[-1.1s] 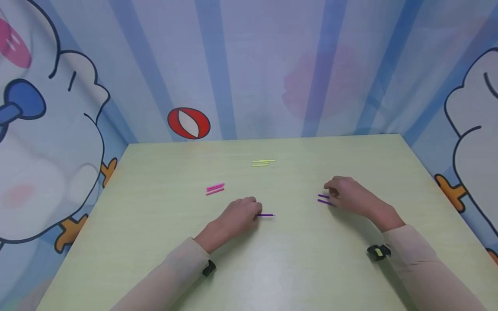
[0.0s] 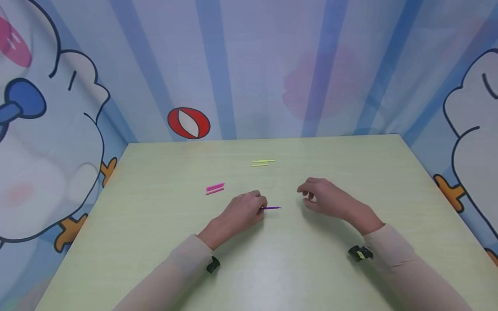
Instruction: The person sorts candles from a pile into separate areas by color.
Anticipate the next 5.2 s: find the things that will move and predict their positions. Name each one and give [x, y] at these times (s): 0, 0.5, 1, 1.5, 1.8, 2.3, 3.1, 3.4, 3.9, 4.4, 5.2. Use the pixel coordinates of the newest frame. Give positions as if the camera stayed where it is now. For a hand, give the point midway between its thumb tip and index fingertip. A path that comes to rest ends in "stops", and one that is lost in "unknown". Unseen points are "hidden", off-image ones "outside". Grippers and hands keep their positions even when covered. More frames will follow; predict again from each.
purple candle: [270, 208] [273, 208] [273, 209] [272, 212] [272, 212] [278, 211] [288, 210] [294, 209] [300, 209] [308, 209] [320, 207]
left hand: [262, 205] [265, 206] [265, 207] [266, 209] [266, 208] [271, 208] [281, 206] [285, 205] [291, 205] [298, 204] [308, 202]
right hand: [297, 194] [284, 203] [277, 208] [276, 209] [276, 209] [280, 209] [291, 208] [297, 207] [302, 207] [310, 207] [320, 207]

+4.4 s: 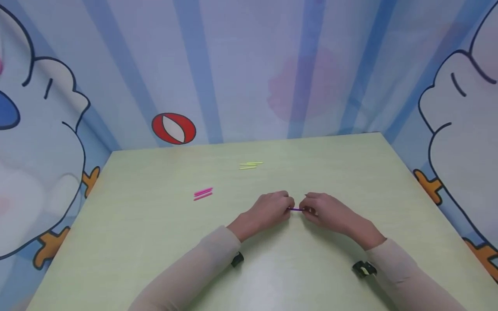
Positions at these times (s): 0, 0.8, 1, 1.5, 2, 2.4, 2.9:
purple candle: [296, 209] [308, 207] [309, 207] [313, 206] stops
left hand: [286, 205] [296, 202] [298, 202] [301, 201] stops
right hand: [298, 207] [308, 206] [309, 205] [312, 204] stops

